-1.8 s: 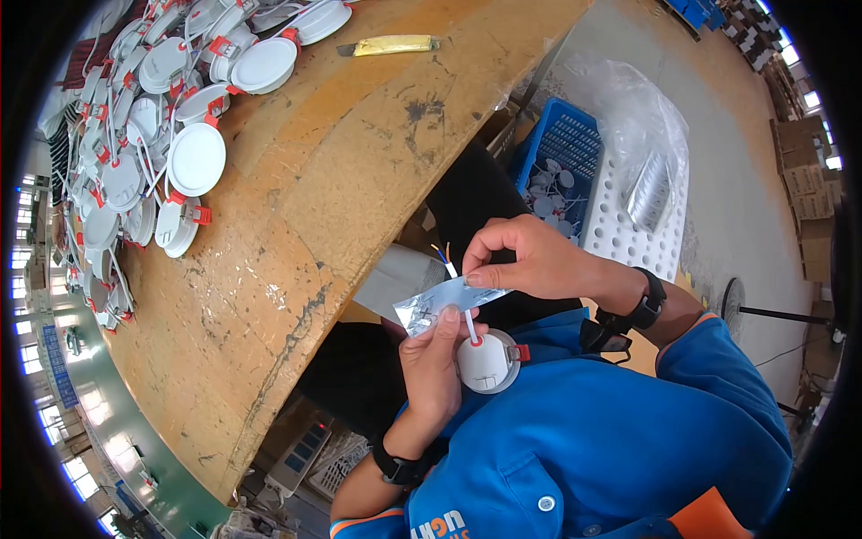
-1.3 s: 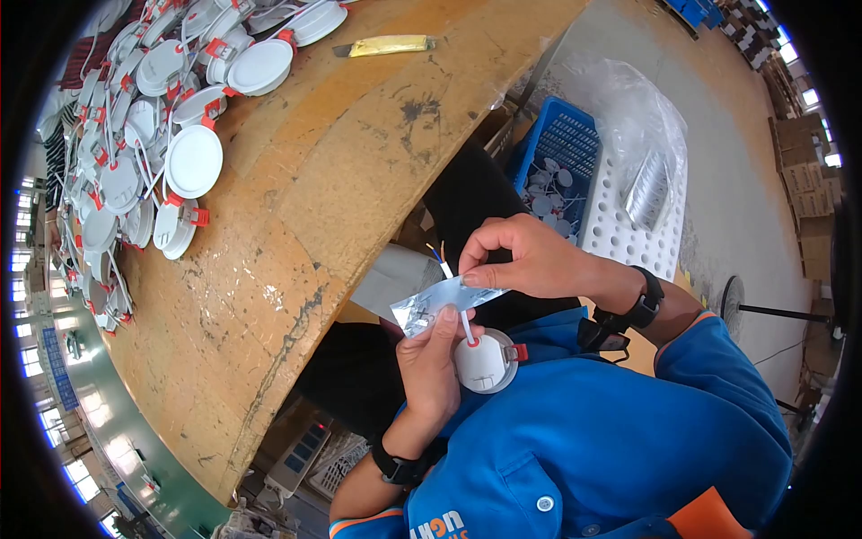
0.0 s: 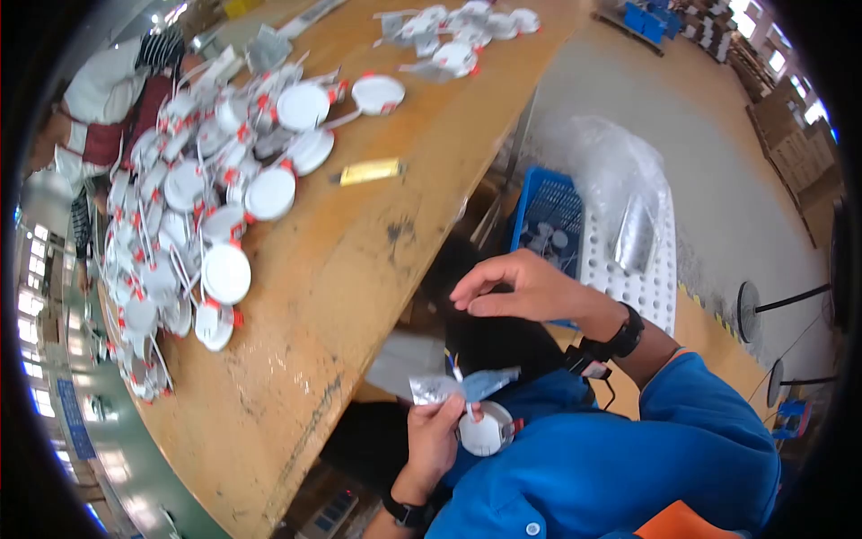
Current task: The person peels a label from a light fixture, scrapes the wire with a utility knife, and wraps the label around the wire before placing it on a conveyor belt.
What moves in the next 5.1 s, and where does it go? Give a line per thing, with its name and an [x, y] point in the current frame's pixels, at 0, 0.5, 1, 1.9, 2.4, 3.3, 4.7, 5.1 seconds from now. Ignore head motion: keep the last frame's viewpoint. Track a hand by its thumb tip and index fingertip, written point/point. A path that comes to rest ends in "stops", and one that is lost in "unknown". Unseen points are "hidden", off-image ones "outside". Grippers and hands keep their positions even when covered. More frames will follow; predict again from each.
white round downlight with cable and silver label: [485, 429] [249, 455] [305, 470] [437, 481] [423, 482] [458, 427] [423, 397] [423, 397]
white round downlight with red clips: [524, 22] [524, 22] [517, 7] outside hidden hidden hidden hidden
left hand: [456, 398]/[467, 398] [205, 468]/[217, 433] [200, 429]/[190, 415] [416, 446]/[440, 455] [393, 448]/[386, 425] [427, 425]/[427, 412] [364, 395]/[374, 377] [364, 394]/[376, 380]
right hand: [473, 310]/[461, 299] [486, 35]/[480, 29] [515, 10]/outside [389, 419]/[358, 417] [361, 396]/[366, 401] [470, 449]/[452, 417] [388, 348]/[393, 344] [385, 347]/[391, 342]

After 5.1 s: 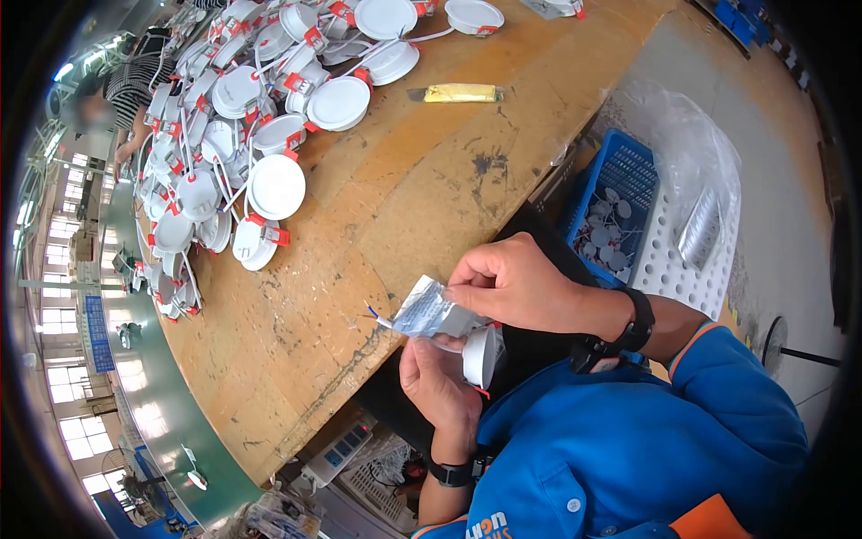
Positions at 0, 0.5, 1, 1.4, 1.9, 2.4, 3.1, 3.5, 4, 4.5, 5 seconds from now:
white round downlight with cable and silver label: [481, 357] [481, 357] [482, 359] [482, 359] [488, 361] [494, 364] [485, 377] [492, 370] [497, 373] stops
left hand: [415, 341]/[431, 327] [414, 341]/[433, 329] [415, 342]/[431, 326] [416, 343]/[431, 328] [427, 345]/[439, 329] [425, 347]/[443, 330] [410, 357]/[431, 344] [416, 357]/[435, 340] [448, 354]/[461, 339] [449, 357]/[460, 342] [449, 359]/[454, 332]
right hand: [452, 294]/[459, 289] [453, 294]/[462, 288] [454, 296]/[466, 289] [470, 269]/[486, 264] [457, 300]/[452, 285] [456, 296]/[455, 290] [465, 341]/[448, 305] [469, 313]/[464, 308] [477, 338]/[455, 306] [477, 318]/[464, 313] [473, 329]/[461, 317]

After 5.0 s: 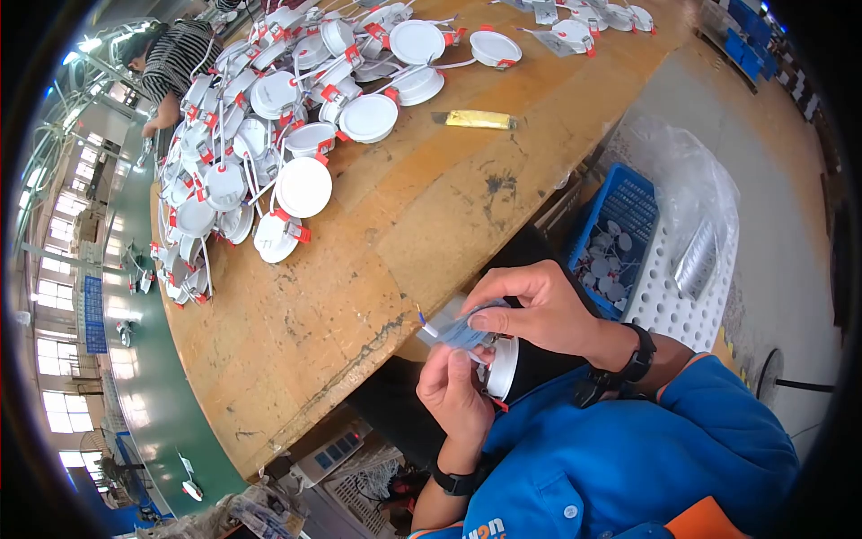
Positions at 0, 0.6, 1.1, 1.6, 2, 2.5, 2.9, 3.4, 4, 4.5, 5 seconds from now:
white round downlight with cable and silver label: [501, 368] [502, 367] [497, 367] [496, 368] [493, 364] [474, 401] [490, 453] [480, 390] [486, 382] [485, 377] [484, 362]
left hand: [454, 354]/[459, 331] [460, 347]/[469, 332] [453, 347]/[461, 330] [446, 349]/[460, 333] [441, 349]/[458, 337] [420, 351]/[425, 351] [454, 378]/[465, 389] [458, 369]/[457, 338] [445, 347]/[458, 330] [418, 342]/[441, 334] [484, 344]/[480, 311]
right hand: [479, 323]/[468, 313] [473, 324]/[464, 317] [472, 332]/[462, 317] [470, 333]/[462, 316] [482, 315]/[482, 312] [477, 375]/[455, 354] [426, 334]/[424, 343] [439, 312]/[447, 326] [445, 312]/[449, 325] [459, 339]/[460, 339] [480, 274]/[480, 296]

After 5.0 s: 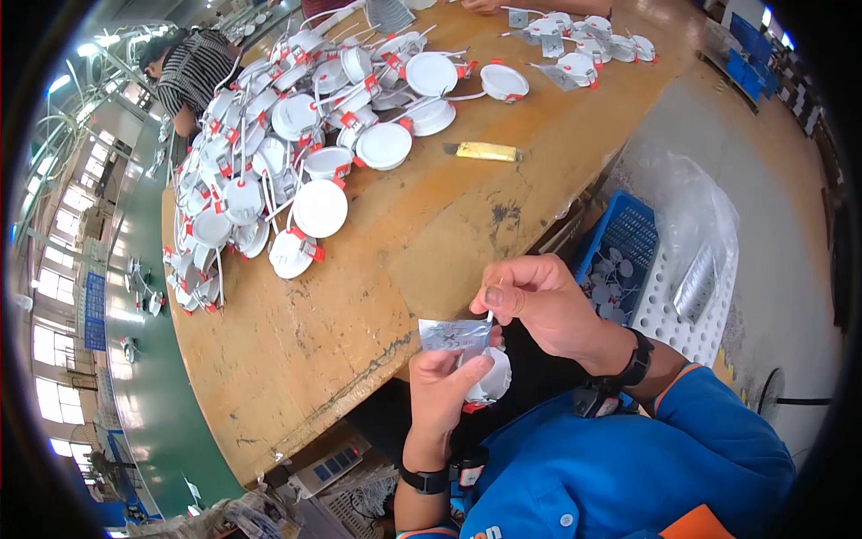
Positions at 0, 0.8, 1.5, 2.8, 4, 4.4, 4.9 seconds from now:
white round downlight with cable and silver label: [486, 376] [547, 306] [554, 293] [528, 324] [340, 349] [330, 338] [362, 313]
yellow utility knife: [485, 151] [485, 151] [485, 151] [485, 151] [485, 151] [484, 152] [456, 246]
left hand: [487, 360]/[484, 330] [527, 255]/[535, 252] [526, 242]/[530, 235] [500, 256]/[511, 250] [397, 321]/[412, 312] [387, 362]/[404, 355] [409, 370]/[422, 368]
right hand: [486, 295]/[485, 315] [538, 247]/[558, 254] [538, 217]/[549, 225] [543, 229]/[537, 238] [452, 319]/[434, 326] [498, 158]/[502, 134] [470, 248]/[453, 242]

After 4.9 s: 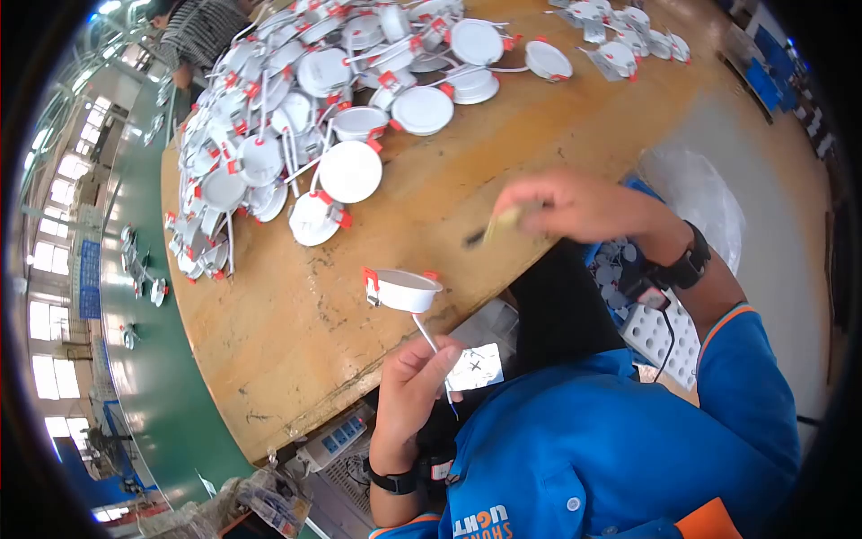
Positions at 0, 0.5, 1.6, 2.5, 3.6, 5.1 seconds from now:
white round downlight with cable and silver label: [403, 290] [430, 274] [488, 260] hidden [516, 267] [480, 236]
yellow utility knife: [500, 224] [530, 307] [547, 273] [494, 314] [525, 315] [501, 299]
left hand: [452, 350]/[464, 348] [434, 337]/[466, 329] [428, 309]/[443, 305] [267, 359]/[286, 297] [433, 324]/[453, 316] [408, 348]/[421, 327]
right hand: [524, 230]/[504, 221] [505, 331]/[535, 319] [531, 245]/[482, 215] [484, 300]/[483, 296] [520, 339]/[515, 334] [479, 318]/[471, 295]

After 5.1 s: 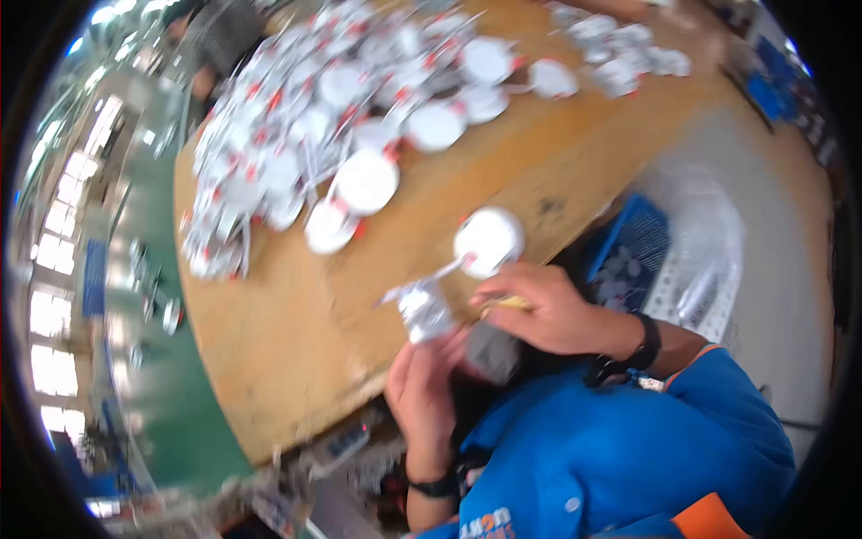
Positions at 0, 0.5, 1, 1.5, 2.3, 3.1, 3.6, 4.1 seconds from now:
white round downlight with cable and silver label: [489, 243] [471, 253] [367, 271] stops
yellow utility knife: [509, 302] [531, 144] stops
white round downlight with cable and silver label: [617, 77] [617, 77] [617, 77] [617, 77] [616, 80] [616, 98] [622, 130] [585, 184]
white round downlight with red clips: [675, 63] [675, 63] [675, 63] [687, 60] [688, 74] [688, 74] [688, 74] hidden
left hand: [420, 346]/[433, 327] [387, 281]/[394, 268] unknown
right hand: [489, 315]/[482, 294] [545, 151]/[541, 123] unknown

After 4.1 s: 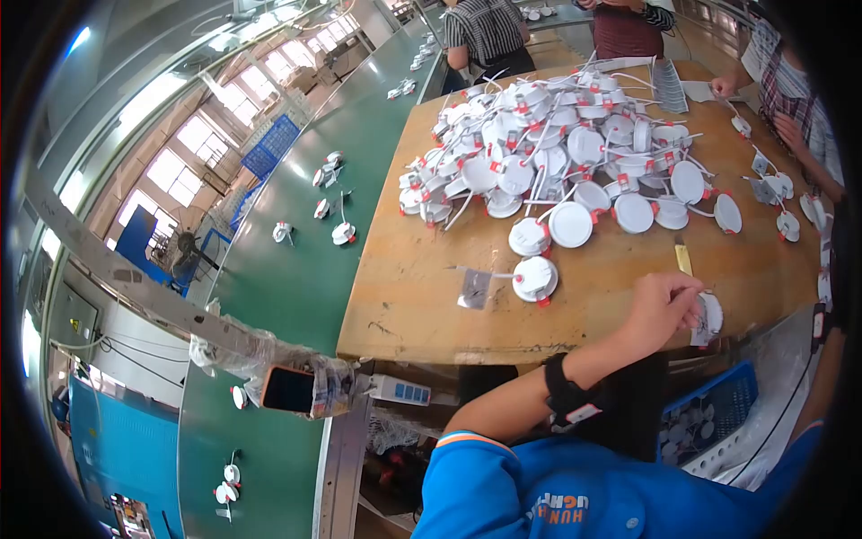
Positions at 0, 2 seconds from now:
white round downlight with cable and silver label: [707, 315] [781, 253]
left hand: [692, 291]/[699, 290] [585, 337]/[590, 324]
right hand: [827, 208]/[831, 216] [804, 212]/[799, 211]

